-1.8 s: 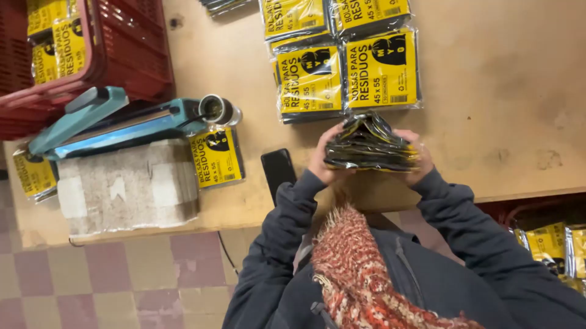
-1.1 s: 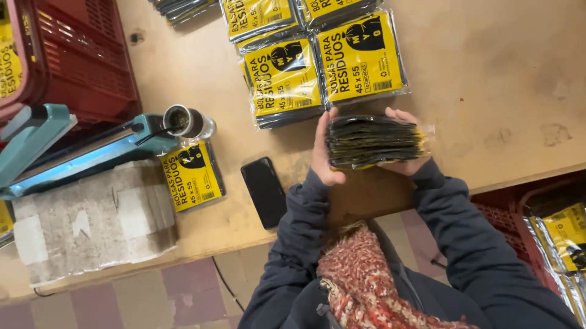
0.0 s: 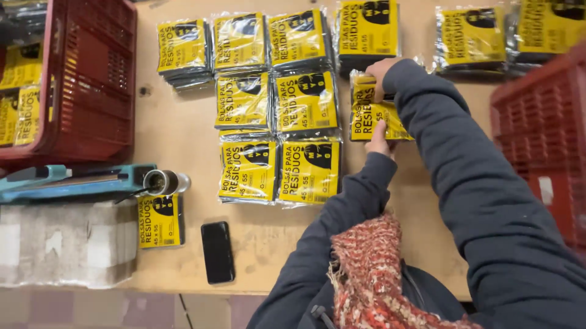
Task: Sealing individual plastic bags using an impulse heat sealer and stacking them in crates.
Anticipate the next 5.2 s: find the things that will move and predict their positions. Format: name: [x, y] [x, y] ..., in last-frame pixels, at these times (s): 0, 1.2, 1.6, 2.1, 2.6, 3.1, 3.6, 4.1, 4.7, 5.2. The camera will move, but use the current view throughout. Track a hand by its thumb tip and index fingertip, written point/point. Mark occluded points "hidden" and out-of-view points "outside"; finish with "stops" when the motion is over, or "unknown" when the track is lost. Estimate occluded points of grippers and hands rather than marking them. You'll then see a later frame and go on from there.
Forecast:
teal impulse heat sealer: [69, 183] [69, 183] [69, 183] [175, 166] [199, 174] [199, 174] [206, 174] [203, 172] [232, 156] [188, 167]
yellow bag packet: outside outside outside outside [9, 234] [39, 219] outside [160, 232] [191, 211] [196, 202]
left hand: [381, 123]/[383, 122] [284, 278]/[291, 272] [172, 266]/[179, 265] [116, 225]/[115, 225] [111, 198]/[101, 203] [108, 200]/[107, 204] [38, 223]/[32, 219] [195, 203]/[194, 201] [190, 189]/[189, 186] [195, 182]/[189, 182]
right hand: [377, 104]/[370, 83] [296, 239]/[293, 232] [231, 251]/[230, 249] [174, 155]/[187, 142] [220, 165]/[226, 153] [218, 165]/[224, 156] [217, 163]/[222, 155] [209, 150]/[213, 148] [249, 171]/[256, 166] [174, 160]/[177, 158]

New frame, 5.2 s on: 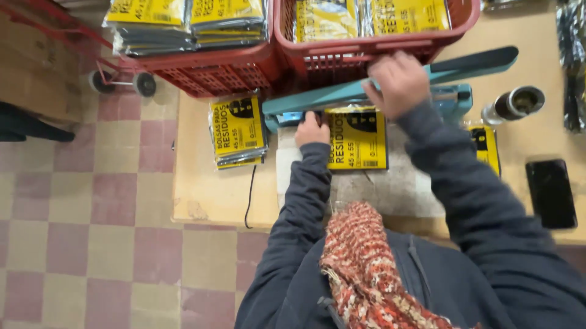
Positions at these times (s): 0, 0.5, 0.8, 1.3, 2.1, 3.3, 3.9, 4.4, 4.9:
teal impulse heat sealer: [375, 94] [371, 106] [370, 106] [370, 111] [369, 113] [397, 120] stops
yellow bag packet: [357, 139] [354, 142] [349, 146] [349, 146] [349, 146] [365, 159] [477, 185] [543, 201] [574, 222]
yellow bag packet: [238, 126] [238, 126] [238, 126] [237, 131] [231, 134] [307, 216] [362, 210] [383, 188] [383, 188]
left hand: [324, 121]/[317, 120] [322, 120]/[318, 124] [277, 126]/[272, 136] [210, 128]/[205, 132] [209, 122]/[204, 118] [277, 223]/[273, 221] [327, 193]/[324, 186] [462, 197]/[465, 163] [494, 193]/[488, 189]
right hand: [363, 84]/[375, 80] [357, 98]/[367, 88] [358, 99]/[366, 89] [358, 104]/[367, 95] [358, 105]/[366, 98] [382, 149]/[395, 140] [491, 171]/[498, 166] [537, 196]/[539, 195] [540, 202]/[543, 198]

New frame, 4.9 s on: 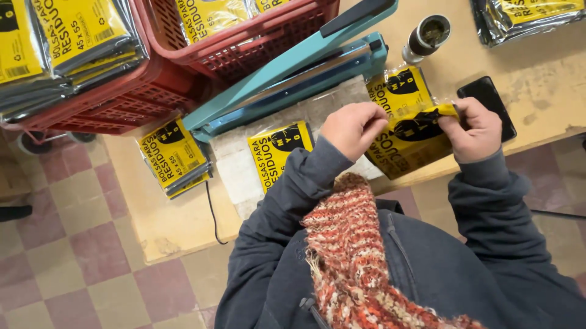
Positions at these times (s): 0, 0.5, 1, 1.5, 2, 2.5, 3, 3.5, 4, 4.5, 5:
teal impulse heat sealer: [288, 80] [288, 80] [288, 80] [288, 80] [288, 80] [301, 75] [305, 81] [303, 79] [302, 78] [312, 79] [309, 87]
yellow bag packet: [412, 140] [454, 125] [402, 89] [387, 111] stops
yellow bag packet: [281, 154] [281, 154] [279, 150] [296, 145] [299, 128] [304, 120] stops
yellow bag packet: [173, 152] [173, 152] [173, 152] [173, 152] [173, 152] [173, 152] [173, 152] [184, 139] [174, 138] [165, 170] [189, 232]
left hand: [386, 124]/[383, 121] [363, 126]/[356, 123] [262, 142]/[249, 140] [266, 122]/[264, 122] [266, 113]/[260, 117] [266, 111]/[260, 112] [243, 119]/[240, 129] [166, 140]/[161, 148] [145, 140]/[143, 144] [151, 175]/[145, 170] [172, 234]/[169, 231]
right hand: [442, 116]/[444, 112] [493, 105]/[495, 106] [421, 72]/[436, 62] [317, 104]/[318, 101] [313, 81]/[322, 78] [279, 70]/[287, 57] [287, 73]/[297, 63] [286, 74]/[296, 63] [286, 71]/[296, 61] [294, 75]/[303, 66] [301, 75]/[304, 75]

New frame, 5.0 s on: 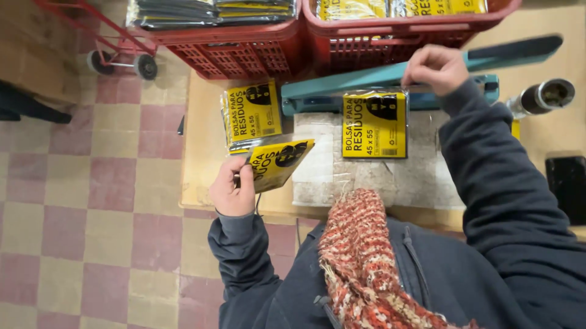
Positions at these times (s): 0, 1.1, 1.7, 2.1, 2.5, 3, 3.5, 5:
teal impulse heat sealer: [396, 84] [396, 84] [396, 84] [402, 77] [397, 93] [395, 91] [398, 91] [435, 94]
yellow bag packet: [375, 124] [500, 160] [503, 147] stops
yellow bag packet: [277, 164] [390, 173] [377, 128] [380, 126] [378, 128] [376, 131] [376, 131] [523, 167]
yellow bag packet: [252, 112] [252, 112] [252, 112] [252, 112] [252, 112] [250, 112] [253, 113] [390, 161]
left hand: [247, 166]/[246, 163] [348, 161]/[350, 158] [345, 113]/[340, 111] [348, 115]/[343, 111] [346, 114]/[341, 113] [235, 112]/[218, 118] [237, 112]/[226, 116] [346, 162]/[346, 156]
right hand: [412, 71]/[413, 72] [510, 151]/[534, 146] [398, 107]/[417, 89] [391, 71]/[403, 67] [383, 81]/[390, 74] [380, 81]/[388, 74] [381, 81]/[389, 76] [556, 165]/[563, 160]

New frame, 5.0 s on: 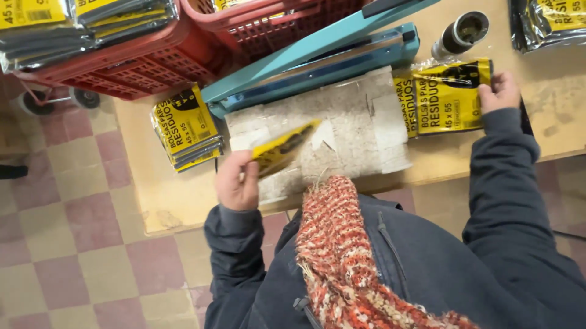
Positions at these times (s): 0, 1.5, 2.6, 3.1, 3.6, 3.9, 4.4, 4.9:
yellow bag packet: [451, 97] [418, 86] [418, 86] [418, 86] [418, 86] [418, 86] [418, 86] hidden
yellow bag packet: [282, 149] [303, 105] [294, 107] [294, 107] [294, 107] [319, 102] [451, 100] [407, 94]
yellow bag packet: [185, 121] [185, 121] [184, 128] [179, 127] [151, 155] [183, 141] [287, 139] [300, 124]
left hand: [252, 160]/[249, 154] [274, 98]/[267, 100] [165, 138]/[161, 142] [158, 128]/[157, 128] [139, 165]/[135, 162] [166, 157]/[163, 156] [252, 146]/[249, 134] [270, 122]/[270, 122]
right hand: [480, 85]/[486, 78] [295, 55]/[300, 47] [293, 59]/[301, 51] [296, 57]/[303, 49] [318, 51]/[319, 52] [337, 93]/[348, 83] [478, 89]/[485, 81] [323, 92]/[319, 85]

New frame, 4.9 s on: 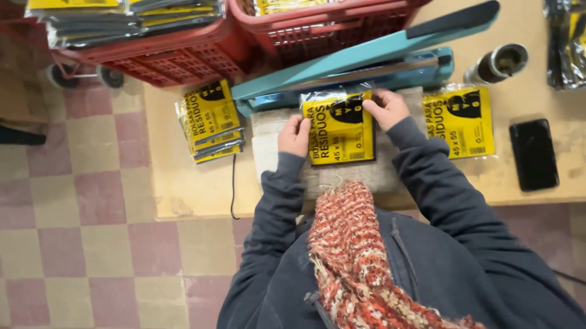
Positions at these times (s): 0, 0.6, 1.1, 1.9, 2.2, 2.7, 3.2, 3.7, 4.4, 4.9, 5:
teal impulse heat sealer: [350, 70] [350, 70] [350, 70] [350, 70] [355, 74] [359, 81] [365, 80] [365, 81] [372, 71] stops
yellow bag packet: [339, 128] [335, 108] [346, 120] [340, 116] [340, 117] [335, 118] [335, 118] [335, 118] [358, 112] [439, 127] [483, 132]
yellow bag packet: [209, 111] [209, 111] [209, 111] [209, 111] [209, 111] [209, 111] [224, 109] [228, 114] [207, 122] [311, 139] [338, 154]
left hand: [307, 121]/[307, 122] [308, 104]/[300, 101] [320, 114]/[314, 111] [309, 100]/[302, 97] [311, 100]/[306, 100] [287, 101]/[281, 112] [212, 113]/[203, 119] [210, 116]/[204, 119] [200, 133]/[192, 131] [276, 149]/[270, 142] [297, 154]/[291, 146]
right hand: [365, 103]/[362, 95] [355, 84]/[366, 79] [371, 83]/[381, 82] [343, 69]/[352, 70] [335, 67]/[345, 58] [344, 71]/[354, 65] [351, 69]/[362, 64] [352, 71]/[363, 64] [381, 89]/[392, 83] [466, 122]/[477, 120] [512, 128]/[528, 128]

